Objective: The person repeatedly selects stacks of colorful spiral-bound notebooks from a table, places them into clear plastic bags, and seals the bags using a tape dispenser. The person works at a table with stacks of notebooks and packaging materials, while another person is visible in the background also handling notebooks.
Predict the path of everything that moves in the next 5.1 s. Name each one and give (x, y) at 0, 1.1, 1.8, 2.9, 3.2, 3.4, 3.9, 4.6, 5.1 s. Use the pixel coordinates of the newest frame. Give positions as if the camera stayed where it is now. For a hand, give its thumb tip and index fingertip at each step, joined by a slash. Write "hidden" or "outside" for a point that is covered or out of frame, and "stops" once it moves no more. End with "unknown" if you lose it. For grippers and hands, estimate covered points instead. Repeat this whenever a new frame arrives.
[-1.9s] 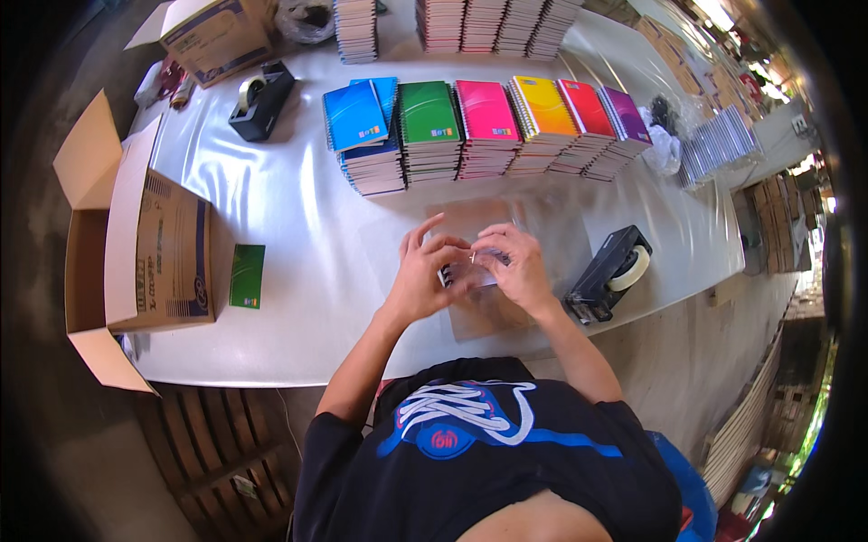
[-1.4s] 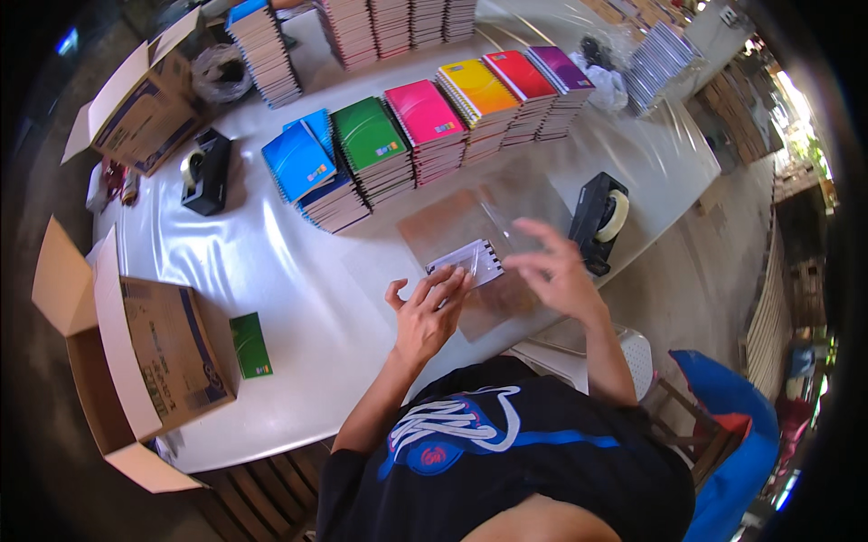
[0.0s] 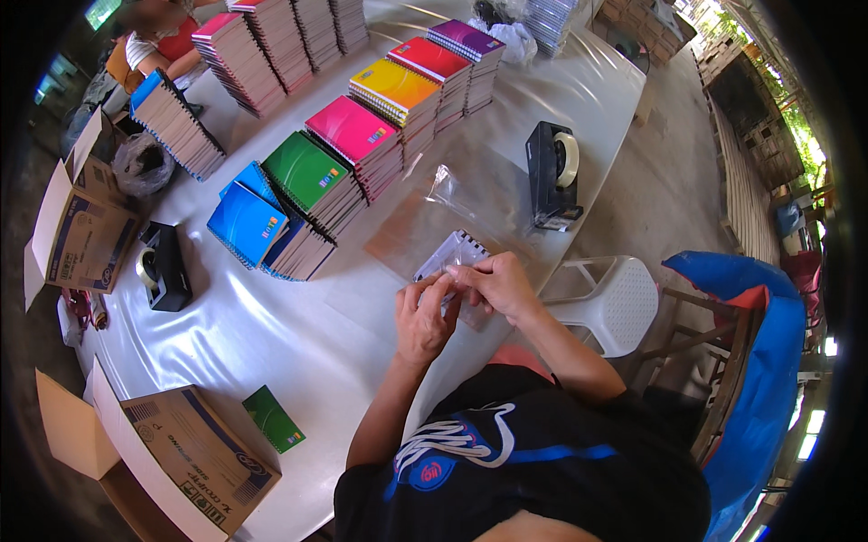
wrapped notebook pack with purple cover: (454, 260) (441, 272) (529, 191) (579, 103) stops
bundle of assorted spiral notebooks: (247, 222) (247, 222) (247, 222) (247, 222) (247, 222) (247, 222) (247, 222) (281, 237) (241, 289)
black tape dispenser: (553, 173) (553, 173) (553, 173) (553, 173) (555, 171) (566, 156) stops
left hand: (456, 294)/(449, 276) (391, 286)/(390, 268) (469, 227)/(435, 207) (518, 225)/(480, 188) (517, 248)/(483, 186) (522, 255)/(493, 190) (292, 250)/(263, 269) (268, 239)/(250, 249) (222, 304)/(220, 273)
right hand: (452, 267)/(457, 287) (490, 254)/(489, 190) (558, 204)/(537, 157) (579, 215)/(579, 188) (558, 232)/(562, 213) (572, 204)/(572, 189) (584, 173)/(585, 163) (253, 212)/(263, 173) (359, 186)/(312, 118)

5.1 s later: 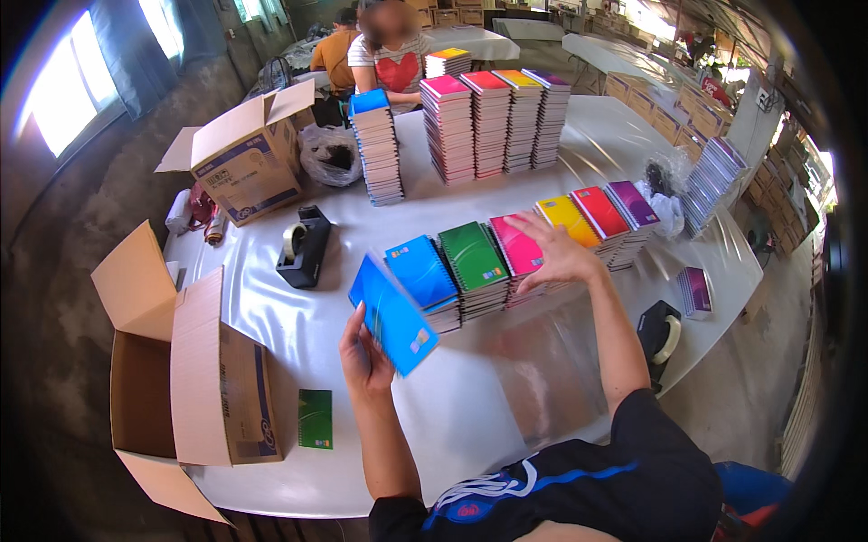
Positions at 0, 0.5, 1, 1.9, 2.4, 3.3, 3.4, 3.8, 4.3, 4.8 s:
bundle of assorted spiral notebooks: (393, 316) (493, 373) (506, 351) (554, 324) (561, 325) (581, 353) (567, 341) (552, 349) (550, 345) (560, 338)
pair of purple spiral notebooks: (633, 203) (633, 203) (633, 203) (632, 206) (627, 209) (651, 289) (632, 270) (556, 347) (548, 345) (558, 338)
left hand: (364, 314)/(375, 292) (449, 367)/(472, 343) (464, 341)/(485, 321) (533, 328)/(539, 314) (541, 326)/(553, 316) (541, 330)/(562, 317) (530, 337)/(551, 317) (505, 366)/(536, 329) (538, 361)/(543, 337) (550, 353)/(550, 332)
right hand: (511, 294)/(500, 221) (479, 277)/(467, 258) (490, 256)/(480, 247) (642, 237)/(635, 205) (643, 238)/(642, 197) (681, 258)/(653, 263) (659, 272)/(642, 261) (582, 364)/(565, 347) (603, 249)/(589, 214) (609, 222)/(601, 205)

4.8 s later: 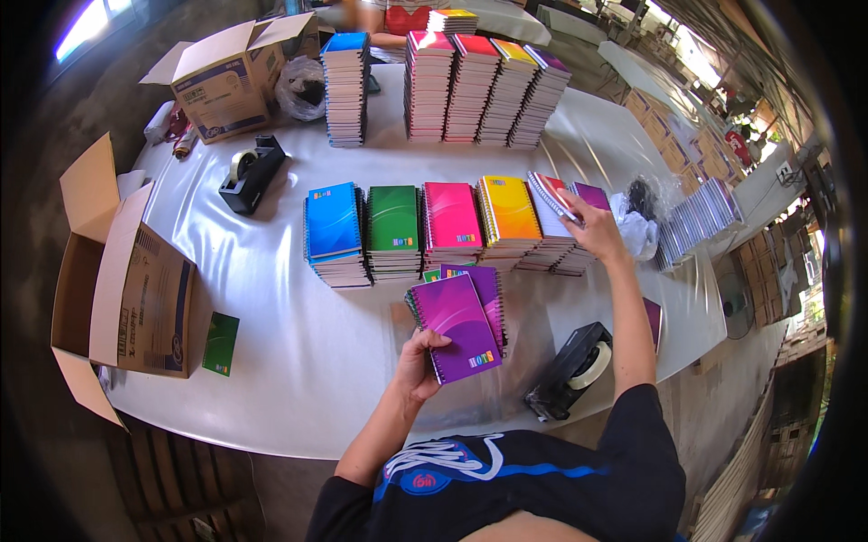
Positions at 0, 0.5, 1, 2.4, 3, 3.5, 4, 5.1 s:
bundle of assorted spiral notebooks: (457, 324) (459, 324) (456, 325) (445, 342) (382, 343) (366, 339) (378, 334) (372, 356)
left hand: (445, 337)/(455, 315) (447, 335)/(461, 312) (442, 336)/(460, 312) (409, 341)/(447, 319) (356, 359)/(385, 331) (339, 353)/(371, 329) (352, 348)/(383, 321) (341, 375)/(365, 350)
right hand: (564, 219)/(558, 199) (551, 227)/(555, 223) (549, 229)/(549, 222) (473, 307)/(452, 301) (483, 214)/(490, 184) (473, 253)/(462, 221) (484, 220)/(477, 205) (398, 257)/(399, 207)

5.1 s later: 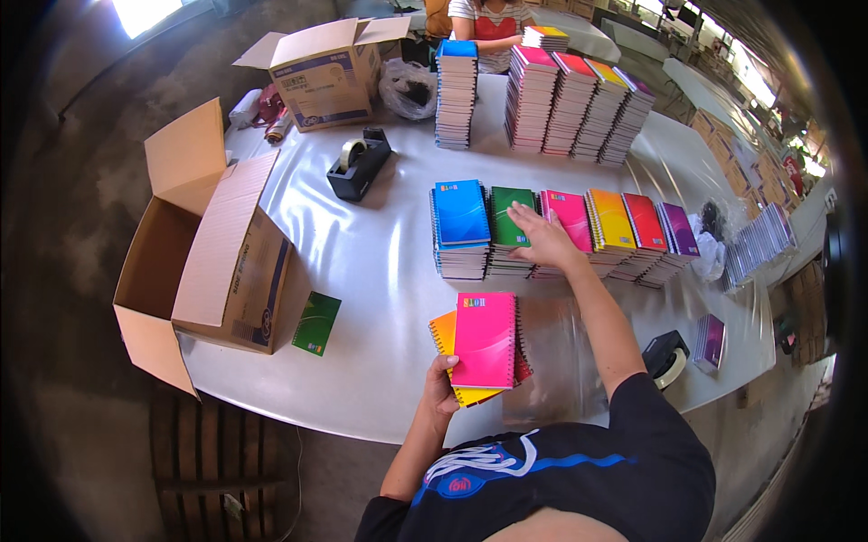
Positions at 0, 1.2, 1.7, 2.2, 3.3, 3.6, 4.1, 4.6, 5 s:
bundle of assorted spiral notebooks: (483, 344) (505, 323) (522, 364) (545, 362) (543, 373) (586, 352) (598, 367) (556, 356) (542, 362)
clear plastic wrapper: hidden hidden hidden hidden (568, 343) (568, 343) (524, 357) (543, 366) (544, 365)
left hand: (453, 360)/(475, 339) (475, 336)/(502, 318) (490, 369)/(516, 358) (507, 372)/(505, 324) (559, 389)/(518, 347) (534, 373)/(502, 343) (519, 379)/(505, 335) (510, 381)/(506, 343) (504, 387)/(497, 348)
right hand: (509, 256)/(511, 209) (688, 269)/(690, 258) (561, 374)/(549, 356) (541, 394)/(570, 329) (534, 386)/(557, 346) (571, 376)/(585, 342) (589, 372)/(596, 355) (552, 365)/(549, 346) (533, 372)/(535, 354)

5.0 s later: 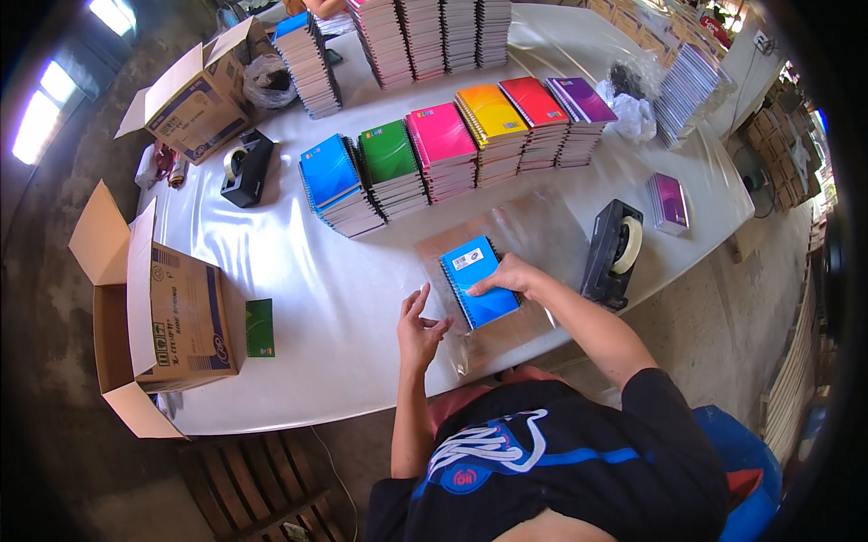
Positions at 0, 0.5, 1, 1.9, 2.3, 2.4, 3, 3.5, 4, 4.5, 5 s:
clear plastic wrapper: (481, 285) (488, 284) (487, 288) (492, 295) (510, 290) (510, 283) (495, 287) (503, 283) (491, 283) stops
left hand: (450, 321)/(427, 285) (483, 316)/(447, 255) (483, 318)/(449, 253) (481, 308)/(477, 269) (487, 310)/(482, 271) (488, 310)/(483, 270) (488, 303)/(494, 262) (489, 306)/(487, 258) (493, 308)/(484, 266) (509, 309)/(480, 257) (485, 296)/(473, 270)
right hand: (471, 296)/(472, 276) (471, 292)/(476, 279) (473, 293)/(489, 283) (498, 262)/(522, 236) (532, 281)/(562, 246) (535, 278)/(564, 250) (512, 313)/(503, 284) (505, 252)/(510, 221) (502, 274)/(463, 259) (496, 283)/(488, 277) (495, 294)/(446, 254)

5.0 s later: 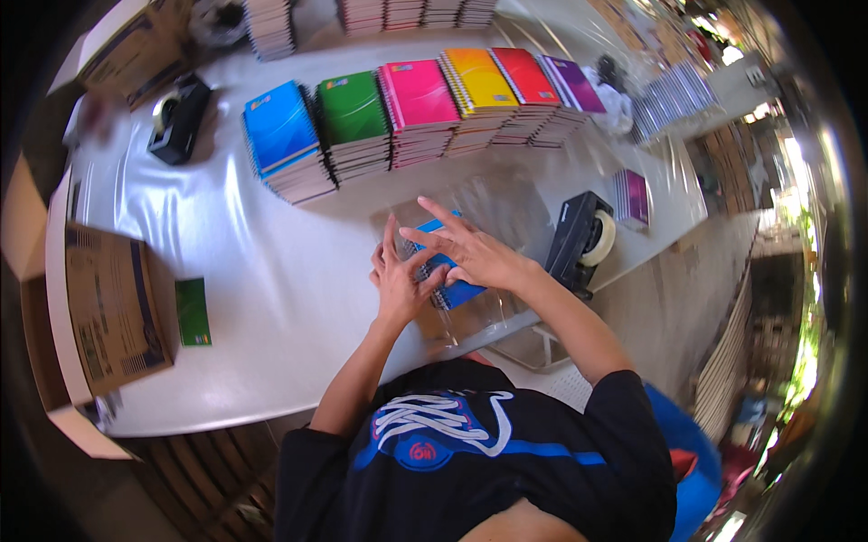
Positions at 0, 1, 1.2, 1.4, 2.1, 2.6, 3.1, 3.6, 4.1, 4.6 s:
left hand: (445, 277)/(433, 248) (447, 284)/(436, 236) (447, 284)/(434, 232) (447, 283)/(435, 232) (471, 319)/(397, 250) (433, 310)/(405, 267) (412, 309)/(454, 280) (414, 313)/(454, 281) (418, 168)/(428, 152) (431, 319)/(459, 263)
right hand: (457, 276)/(411, 233) (589, 302)/(592, 299) (483, 279)/(482, 235) (435, 265)/(441, 196) (447, 284)/(464, 227) (463, 291)/(492, 238) (463, 305)/(480, 255) (463, 305)/(456, 274) (467, 298)/(453, 271) (587, 285)/(590, 273)

